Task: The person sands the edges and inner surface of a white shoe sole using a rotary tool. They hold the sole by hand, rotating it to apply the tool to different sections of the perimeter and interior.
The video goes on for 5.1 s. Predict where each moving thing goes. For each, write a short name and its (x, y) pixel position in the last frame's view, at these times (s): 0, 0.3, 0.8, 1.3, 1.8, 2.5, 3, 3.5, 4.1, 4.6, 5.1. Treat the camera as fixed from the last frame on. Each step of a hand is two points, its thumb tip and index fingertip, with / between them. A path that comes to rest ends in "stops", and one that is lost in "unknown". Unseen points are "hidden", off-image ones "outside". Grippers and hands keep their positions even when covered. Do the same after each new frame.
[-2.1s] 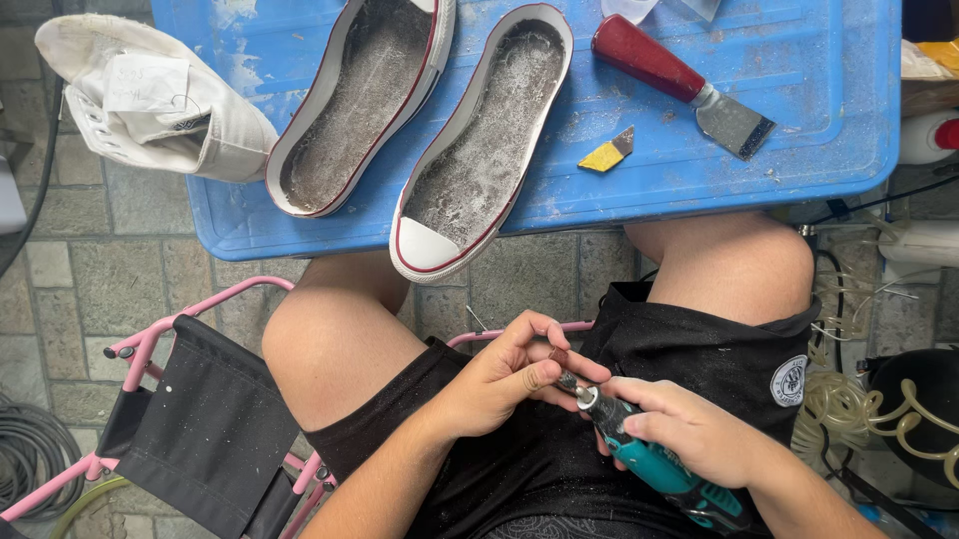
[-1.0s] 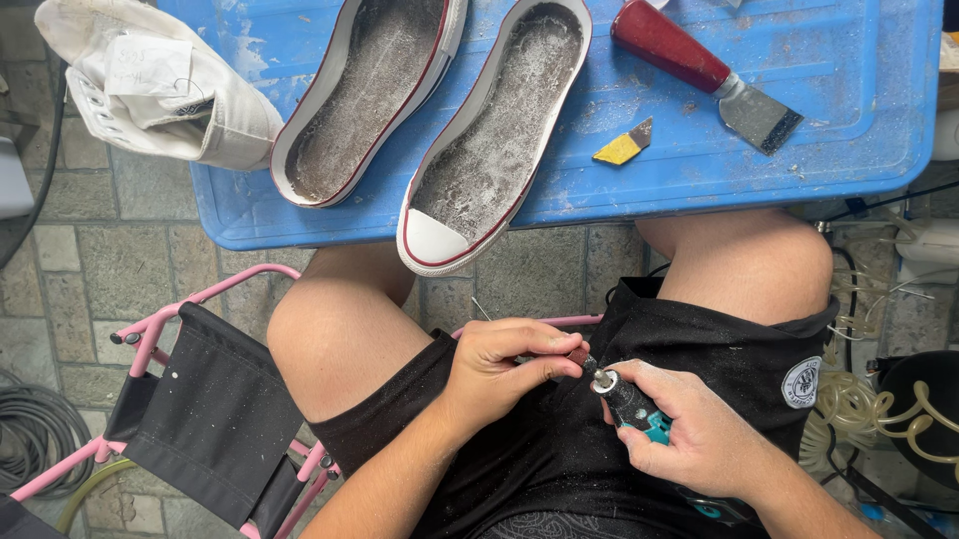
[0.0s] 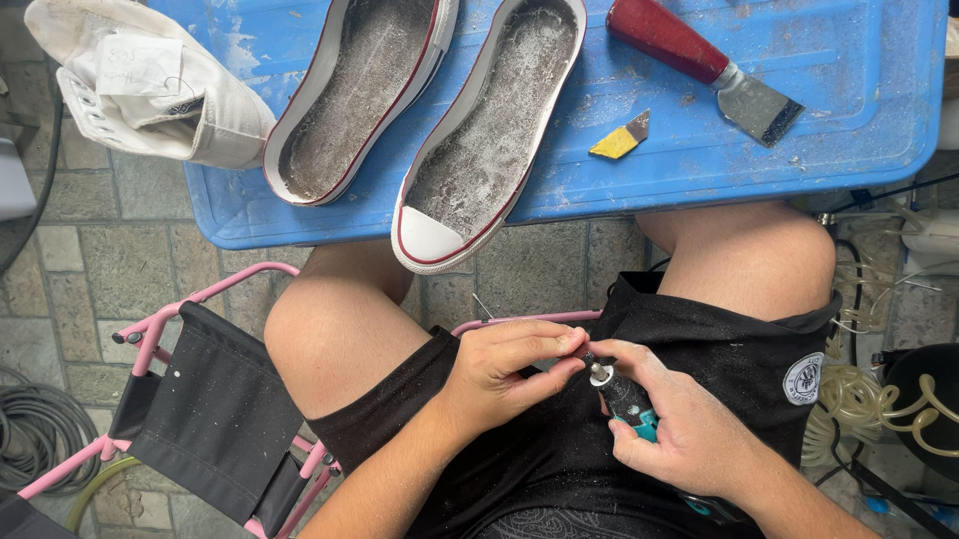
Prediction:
teal and black rotary tool: (661, 440) (659, 437) (659, 435) (649, 446) (620, 457) (664, 454) (666, 441) (672, 435) (669, 429) (667, 429) (661, 427)
small reddish-brown sanding band: (580, 352) (581, 351) (583, 352) (561, 374) (569, 378) (583, 385) (584, 371) (589, 371) (587, 358) (585, 361) (587, 351)
left hand: (578, 368)/(581, 338) (583, 371)/(582, 338) (586, 370)/(581, 338) (529, 287)/(602, 299) (610, 327)/(647, 335) (580, 395)/(580, 379) (585, 385)/(590, 350) (600, 387)/(609, 369) (589, 373)/(594, 328) (602, 380)/(601, 359) (585, 365)/(592, 343)
right hand: (616, 430)/(590, 340) (614, 428)/(594, 339) (615, 422)/(590, 344) (609, 448)/(574, 379) (577, 453)/(555, 391) (630, 463)/(600, 382) (630, 450)/(609, 391) (631, 444)/(609, 392) (634, 436)/(603, 375) (634, 435)/(606, 375) (633, 424)/(612, 357)

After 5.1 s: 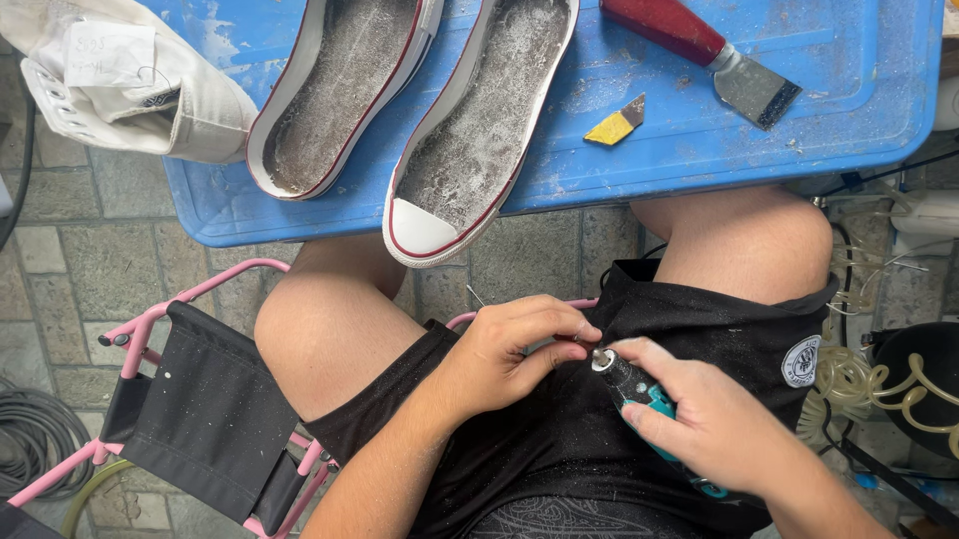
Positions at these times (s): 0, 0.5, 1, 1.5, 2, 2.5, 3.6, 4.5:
teal and black rotary tool: (661, 418) (660, 423) (658, 420) (656, 421) (662, 433) (700, 462) stops
small reddish-brown sanding band: (586, 344) (584, 346) (582, 348) (579, 353) (603, 385) (632, 424) (644, 422) (636, 421)
left hand: (584, 358)/(591, 336) (585, 362)/(591, 351) (578, 361)/(586, 320) (579, 372)/(562, 356) (589, 383)/(604, 367) (622, 485)/(619, 400) (640, 429)/(633, 411) (636, 438)/(633, 406)
right hand: (633, 417)/(611, 349) (637, 416)/(611, 379) (634, 413)/(613, 393) (631, 416)/(612, 393) (644, 429)/(611, 405) (711, 472)/(628, 440) (718, 468)/(636, 456) (704, 466)/(635, 471)

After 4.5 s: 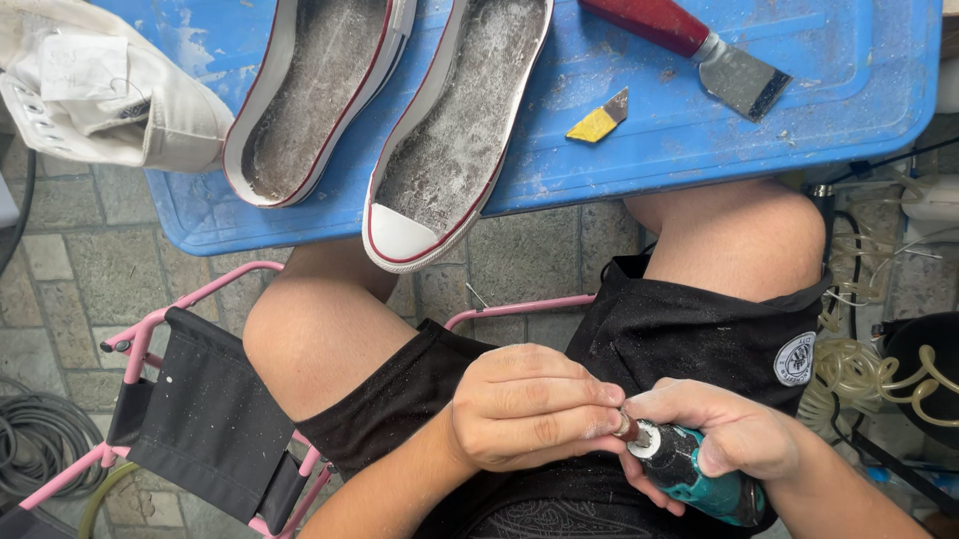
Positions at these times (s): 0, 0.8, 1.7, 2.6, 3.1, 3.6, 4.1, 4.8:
teal and black rotary tool: (697, 473) (679, 454) (681, 479) (684, 467) (664, 462) (680, 478) (653, 453) (648, 446)
small reddish-brown sanding band: (626, 427) (602, 391) (610, 429) (602, 405) (579, 413) (590, 431) (563, 398) (564, 390)
left hand: (628, 444)/(622, 412) (568, 384)/(587, 380) (602, 435)/(598, 417) (562, 412)/(558, 397) (563, 427)/(552, 406) (566, 451)/(580, 422) (542, 409)/(531, 392) (548, 392)/(543, 381)
right hand: (701, 471)/(631, 476) (682, 446)/(619, 436) (687, 452)/(625, 477) (682, 459)/(616, 452) (657, 476)/(608, 454) (673, 460)/(617, 475) (638, 459)/(600, 438) (636, 457)/(588, 412)

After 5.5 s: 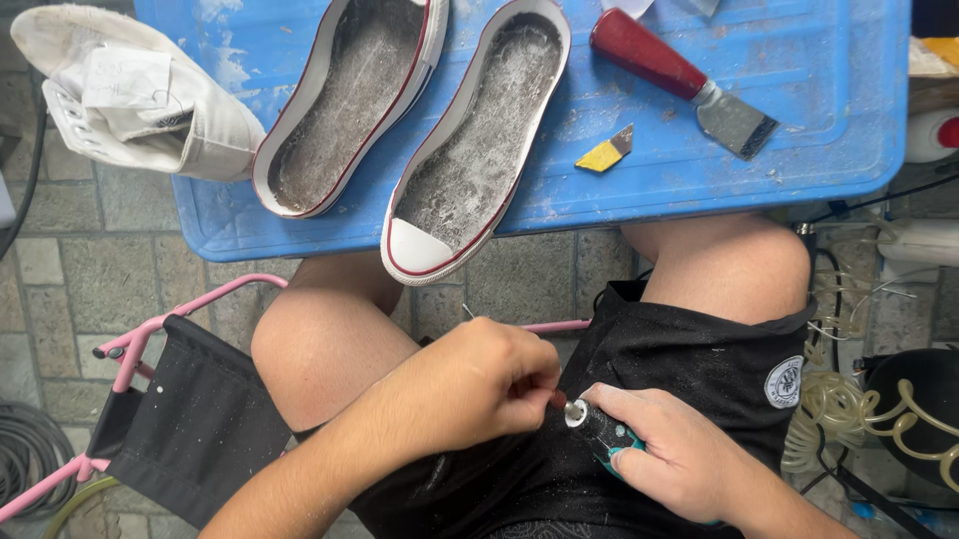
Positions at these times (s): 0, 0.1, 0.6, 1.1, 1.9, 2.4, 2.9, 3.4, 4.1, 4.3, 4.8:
teal and black rotary tool: (634, 457) (648, 469) (645, 463) (663, 466) (670, 462) (676, 476) (667, 465) (652, 451) (647, 388) (660, 461) (665, 457)
small reddish-brown sanding band: (557, 398) (566, 412) (564, 402) (580, 402) (597, 398) (612, 426) (600, 408) (593, 388) (594, 323) (592, 403) (618, 366)
left hand: (546, 405)/(541, 391) (551, 421)/(556, 407) (552, 410)/(550, 397) (567, 408)/(573, 394) (611, 441)/(596, 381) (618, 453)/(623, 416) (611, 434)/(602, 388) (605, 403)/(604, 377) (610, 368)/(618, 320) (601, 420)/(632, 414) (612, 377)/(652, 360)
right hand: (619, 462)/(581, 419) (638, 474)/(593, 454) (628, 461)/(597, 440) (647, 451)/(596, 447) (661, 475)/(604, 427) (684, 490)/(613, 458) (671, 477)/(600, 427) (654, 462)/(599, 405) (647, 396)/(630, 327) (676, 434)/(586, 384) (695, 439)/(592, 392)

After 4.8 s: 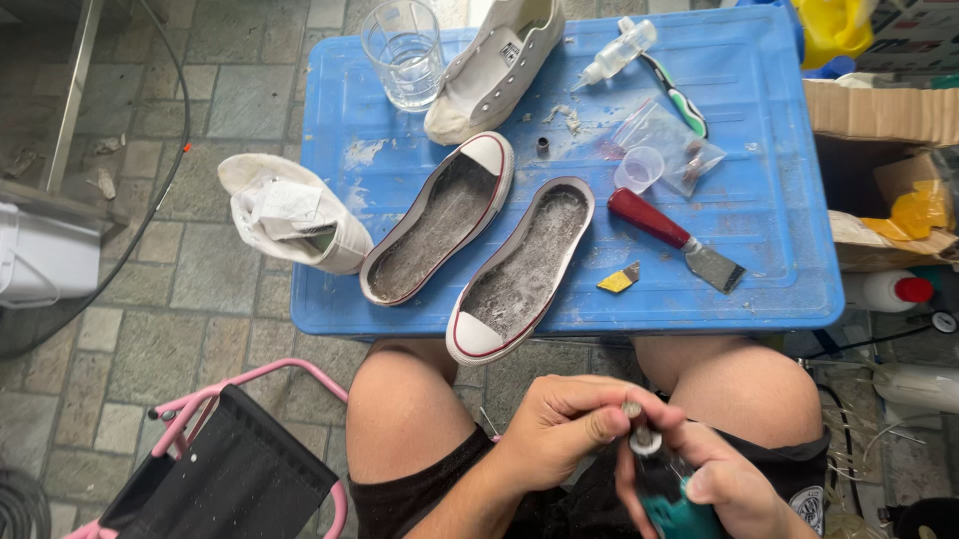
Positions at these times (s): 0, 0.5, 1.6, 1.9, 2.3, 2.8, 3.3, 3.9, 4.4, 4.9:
teal and black rotary tool: (671, 503) (650, 468) (655, 497) (654, 526) (648, 525) (630, 512) (634, 493) (628, 487) (646, 502) (661, 538)
small reddish-brown sanding band: (634, 413) (609, 382) (619, 408) (606, 440) (603, 449) (586, 423) (594, 404) (589, 396) (600, 405) (617, 458)
left hand: (630, 420)/(659, 411) (616, 391)/(623, 373) (608, 413)/(637, 408) (610, 437)/(638, 436) (601, 446)/(626, 442) (591, 432)/(619, 434) (594, 414)/(612, 400) (603, 401)/(617, 392) (617, 407)/(632, 405) (628, 476)/(645, 459)
right hand: (694, 485)/(611, 447) (647, 468)/(627, 416) (660, 491)/(599, 440) (670, 502)/(599, 475) (672, 510)/(597, 464) (641, 500)/(576, 446) (628, 482)/(588, 445) (619, 469)/(592, 407) (633, 491)/(600, 469) (676, 534)/(605, 509)

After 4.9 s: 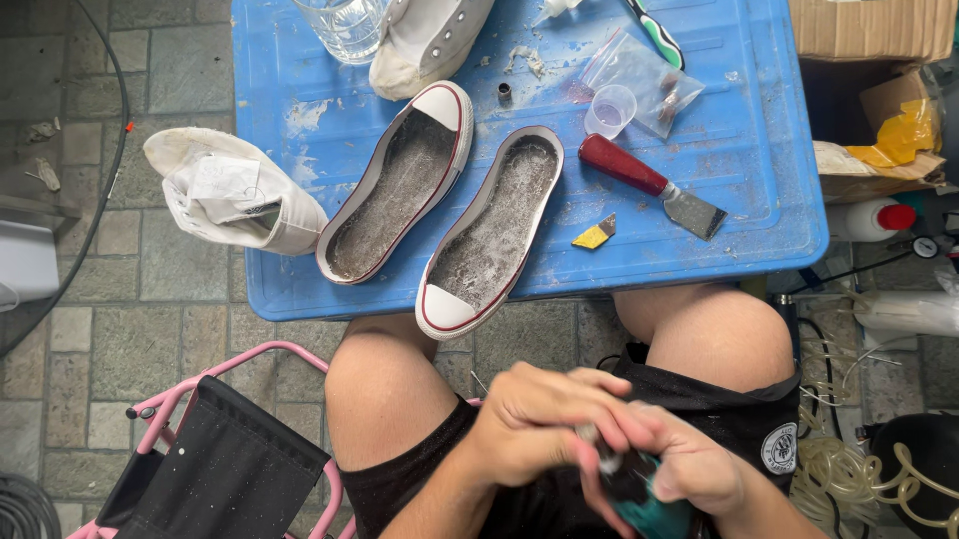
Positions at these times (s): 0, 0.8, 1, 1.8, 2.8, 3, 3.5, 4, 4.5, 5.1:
teal and black rotary tool: (644, 497) (628, 427) (678, 401) (718, 340) (689, 368) (687, 369) (673, 378) (614, 375) (608, 371) (598, 379)
white shoe sole with red stripe: (493, 234) (493, 234) (493, 234) (493, 234) (567, 367) (575, 380) (490, 337) (465, 336) stops
small reddish-brown sanding band: (589, 434) (552, 336) (646, 290) (745, 203) (684, 251) (683, 253) (651, 272) (546, 294) (539, 293) (524, 305)
left hand: (601, 453)/(619, 431) (556, 343)/(571, 323) (591, 369)/(581, 327) (721, 476)/(665, 345) (543, 459)/(532, 381) (543, 479)/(537, 388) (485, 371)/(527, 327) (476, 313)/(494, 336) (478, 311)/(495, 326) (471, 313)/(490, 316)
right hand: (659, 493)/(587, 473) (646, 455)/(589, 391) (706, 435)/(628, 363) (734, 350)/(688, 286) (712, 392)/(635, 326) (709, 395)/(640, 337) (680, 403)/(631, 349) (603, 401)/(591, 320) (594, 391)/(586, 316) (586, 401)/(572, 324)

